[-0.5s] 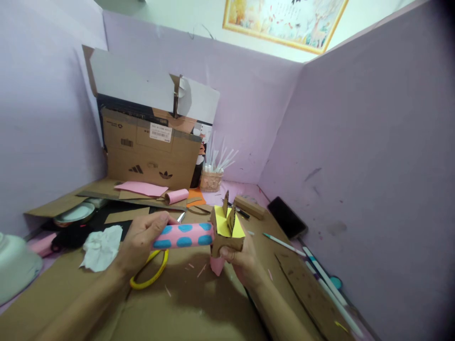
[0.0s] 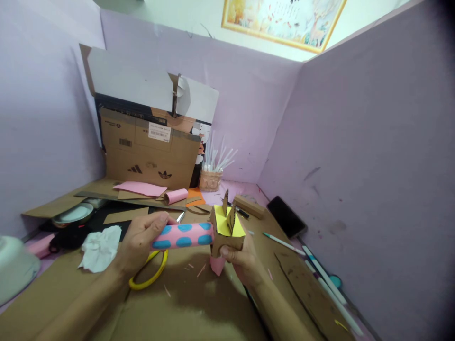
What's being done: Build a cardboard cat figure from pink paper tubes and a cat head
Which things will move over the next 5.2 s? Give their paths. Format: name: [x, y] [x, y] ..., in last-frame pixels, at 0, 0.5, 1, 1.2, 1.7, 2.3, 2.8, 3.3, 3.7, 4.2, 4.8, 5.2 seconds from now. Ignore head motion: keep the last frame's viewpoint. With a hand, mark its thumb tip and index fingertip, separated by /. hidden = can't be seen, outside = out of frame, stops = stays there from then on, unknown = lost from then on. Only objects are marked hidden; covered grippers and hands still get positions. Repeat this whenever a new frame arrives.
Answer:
right hand: [221, 251]/[220, 232] [221, 252]/[222, 223] [222, 253]/[223, 221] [222, 252]/[223, 230] [220, 252]/[220, 232] [222, 254]/[222, 225] [222, 254]/[219, 233] [222, 253]/[221, 233] [222, 255]/[223, 220] [221, 253]/[223, 219] [222, 254]/[224, 221] [221, 253]/[221, 228]

